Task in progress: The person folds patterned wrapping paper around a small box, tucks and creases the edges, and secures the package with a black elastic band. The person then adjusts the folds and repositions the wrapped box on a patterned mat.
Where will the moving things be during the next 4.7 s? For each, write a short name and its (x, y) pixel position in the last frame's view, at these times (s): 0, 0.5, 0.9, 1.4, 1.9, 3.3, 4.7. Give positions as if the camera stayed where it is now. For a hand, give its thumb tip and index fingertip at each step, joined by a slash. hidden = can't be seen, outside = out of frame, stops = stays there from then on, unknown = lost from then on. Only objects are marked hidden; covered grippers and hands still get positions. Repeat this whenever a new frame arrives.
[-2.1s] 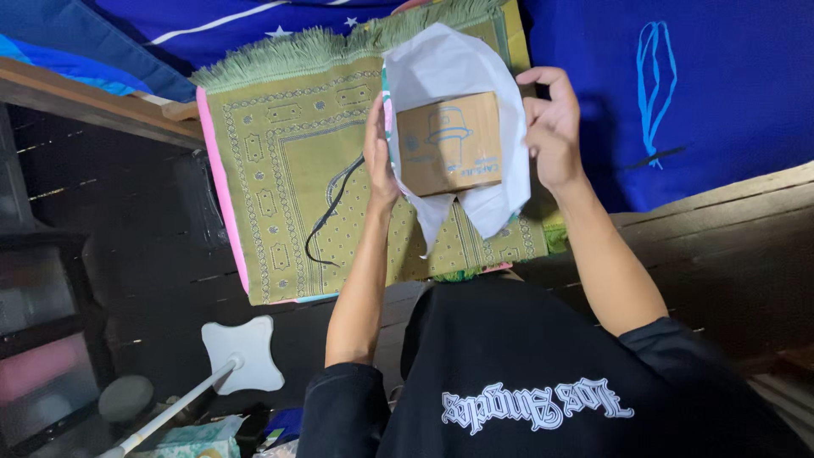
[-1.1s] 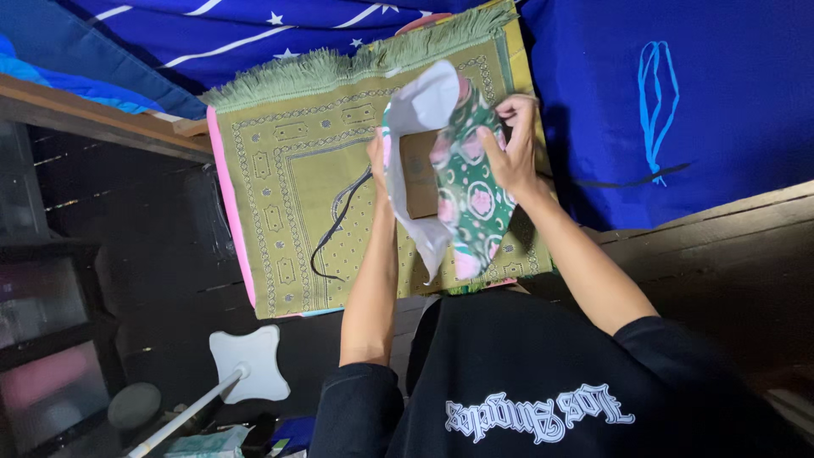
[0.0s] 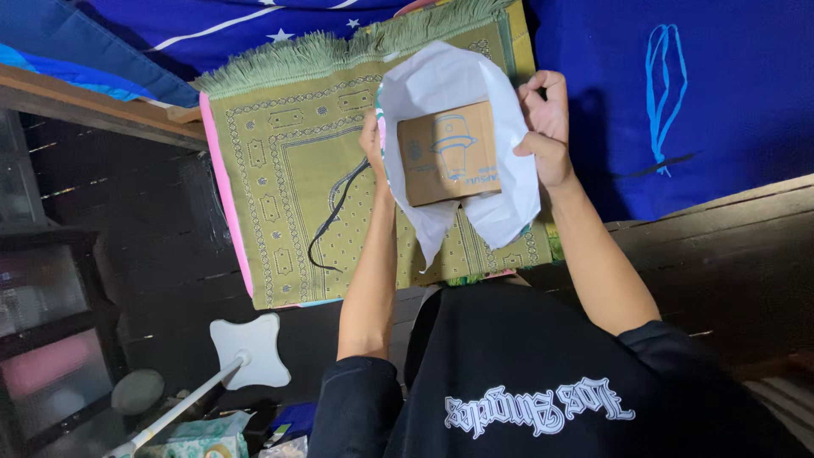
green and pink patterned wrapping paper around a small box: (458, 148) (450, 147) (450, 166) (451, 169) (453, 146) (453, 147) (456, 153)
left hand: (385, 116)/(393, 120) (382, 119)/(396, 117) (390, 119)/(402, 111) (381, 117)/(403, 121) (388, 118)/(401, 109) (384, 127)/(397, 115) (443, 178)/(435, 139)
right hand: (522, 148)/(532, 84) (513, 123)/(516, 76) (419, 108)/(399, 56) (393, 98)/(388, 92) (479, 95)/(515, 53) (494, 117)/(505, 76) (508, 136)/(508, 93)

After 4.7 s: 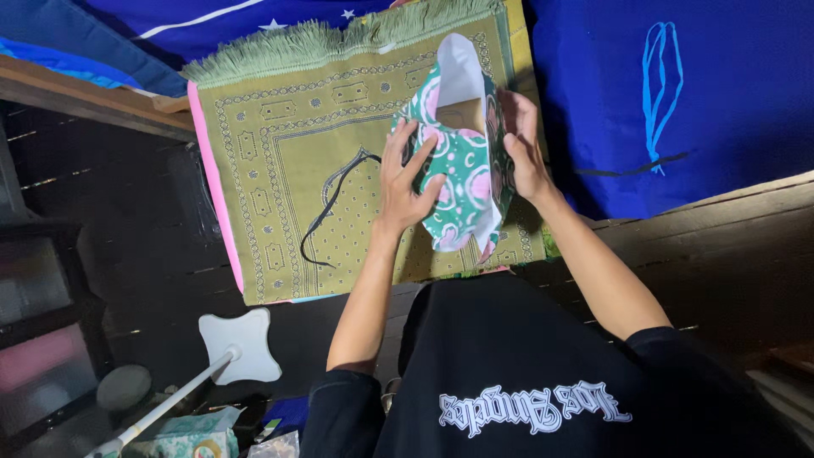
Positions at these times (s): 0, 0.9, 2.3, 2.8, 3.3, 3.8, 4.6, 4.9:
left hand: (442, 177)/(434, 138) (442, 127)/(416, 115) (440, 131)/(397, 92) (439, 126)/(395, 100) (422, 111)/(403, 110) (444, 129)/(402, 97) stops
right hand: (509, 136)/(509, 91) (493, 142)/(495, 98) (459, 81)/(436, 80) (461, 51)/(457, 63) (465, 50)/(458, 65) (487, 62)/(473, 34) (473, 163)/(469, 148) (469, 156)/(465, 141)

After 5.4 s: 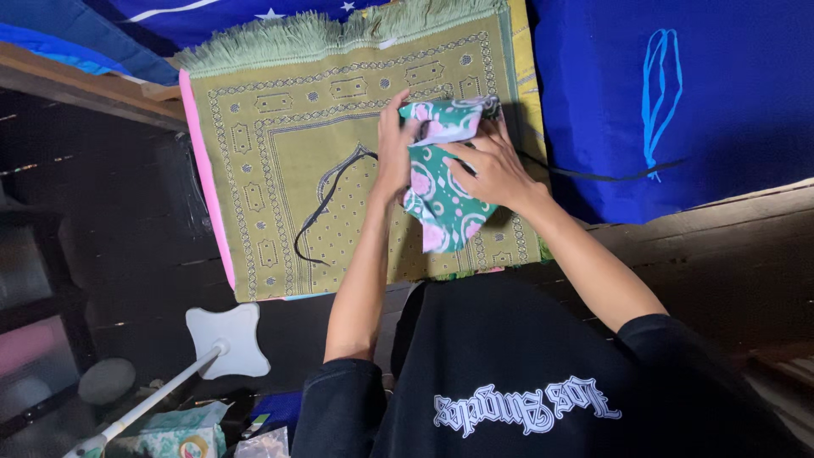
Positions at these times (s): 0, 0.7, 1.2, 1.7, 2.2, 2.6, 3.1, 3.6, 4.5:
left hand: (420, 118)/(405, 89) (435, 140)/(416, 105) (433, 141)/(416, 109) (430, 127)/(407, 107) (428, 124)/(421, 97) (439, 132)/(424, 96) (435, 128)/(425, 97) (443, 138)/(424, 109) (436, 124)/(426, 120)
right hand: (450, 165)/(443, 148) (463, 149)/(458, 132) (469, 112)/(467, 99) (463, 112)/(464, 100) (467, 114)/(467, 102) (463, 121)/(470, 100) (459, 126)/(453, 103) (452, 83)/(459, 82) (444, 101)/(451, 89)

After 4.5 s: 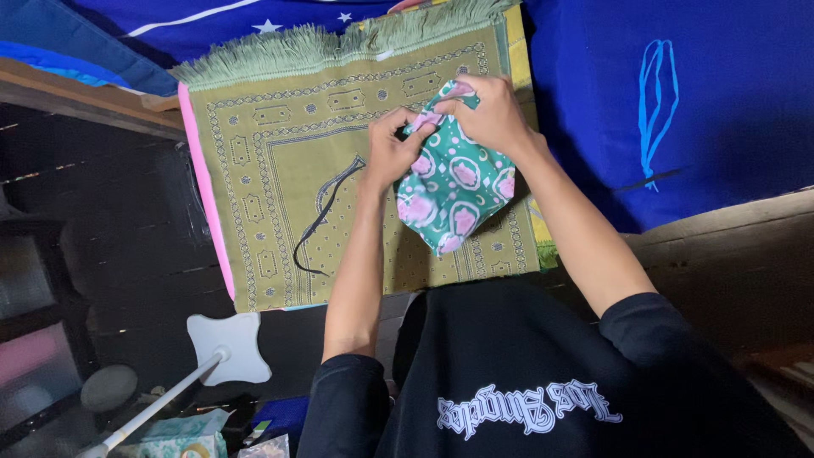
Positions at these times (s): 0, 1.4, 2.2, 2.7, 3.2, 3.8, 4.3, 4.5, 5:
green and pink patterned wrapping paper around a small box: (454, 170) (452, 163) (451, 161) (447, 158) (449, 157) stops
left hand: (434, 125)/(424, 121) (433, 133)/(424, 112) (422, 134)/(423, 105) (424, 128)/(421, 109) (422, 122)/(418, 118) (421, 119)/(419, 115) (423, 121)/(419, 111) (386, 145)/(368, 98) (415, 226)/(428, 190)
right hand: (441, 102)/(449, 90) (459, 126)/(456, 73) (452, 139)/(460, 88) (453, 124)/(460, 105) (458, 123)/(464, 108) (467, 107)/(472, 106) (458, 122)/(466, 107) stops

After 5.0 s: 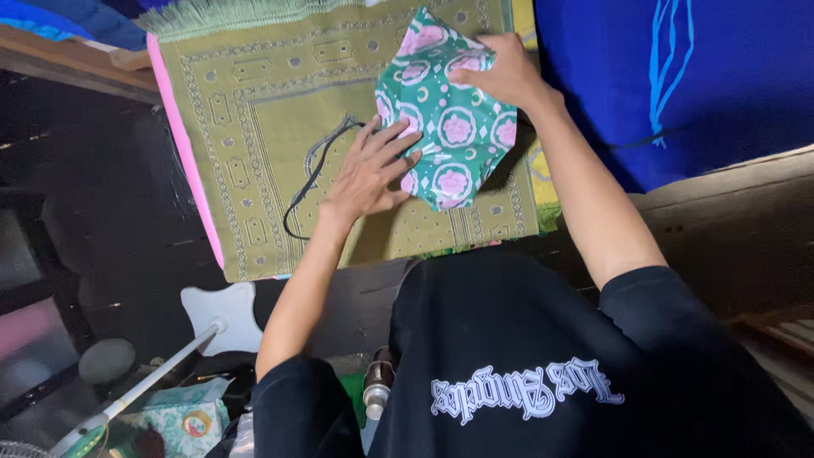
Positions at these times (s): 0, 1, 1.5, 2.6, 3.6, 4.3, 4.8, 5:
green and pink patterned wrapping paper around a small box: (446, 112) (444, 107) (445, 106) (442, 104) (441, 94) (439, 100) (439, 107) (438, 108)
left hand: (408, 193)/(421, 155) (422, 193)/(457, 154) (424, 205)/(457, 159) (414, 202)/(463, 144) (423, 191)/(450, 141) (420, 163)/(431, 149) (437, 206)/(441, 189) (436, 204)/(441, 191)
right hand: (456, 76)/(464, 57) (456, 73)/(464, 57) (454, 72)/(463, 56) (453, 74)/(471, 5) (486, 170)/(452, 152) (479, 193)/(455, 145) stops

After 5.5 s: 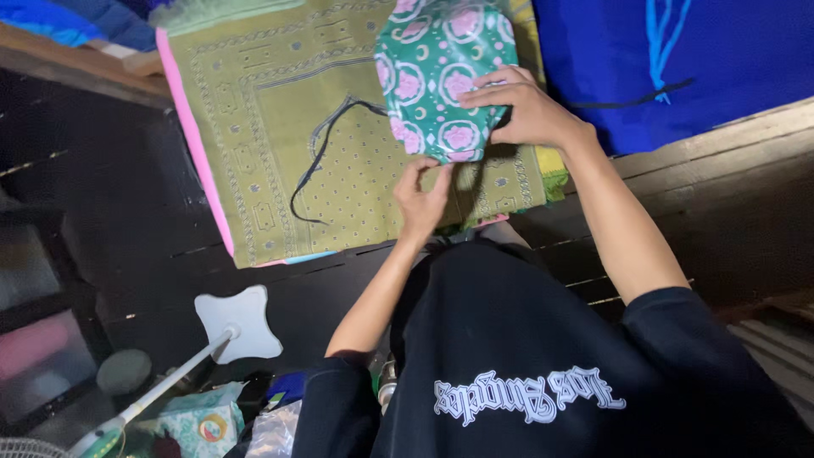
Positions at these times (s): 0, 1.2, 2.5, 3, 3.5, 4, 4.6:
left hand: (447, 164)/(435, 160) (445, 160)/(433, 154) (445, 169)/(453, 160) (445, 167)/(462, 146) (427, 157)/(445, 126) (430, 162)/(446, 126) (435, 151)/(443, 129)
right hand: (496, 140)/(462, 106) (481, 127)/(463, 102) (471, 127)/(465, 109) (502, 137)/(463, 119) (505, 135)/(463, 124) (496, 146)/(479, 124) (490, 134)/(484, 131)

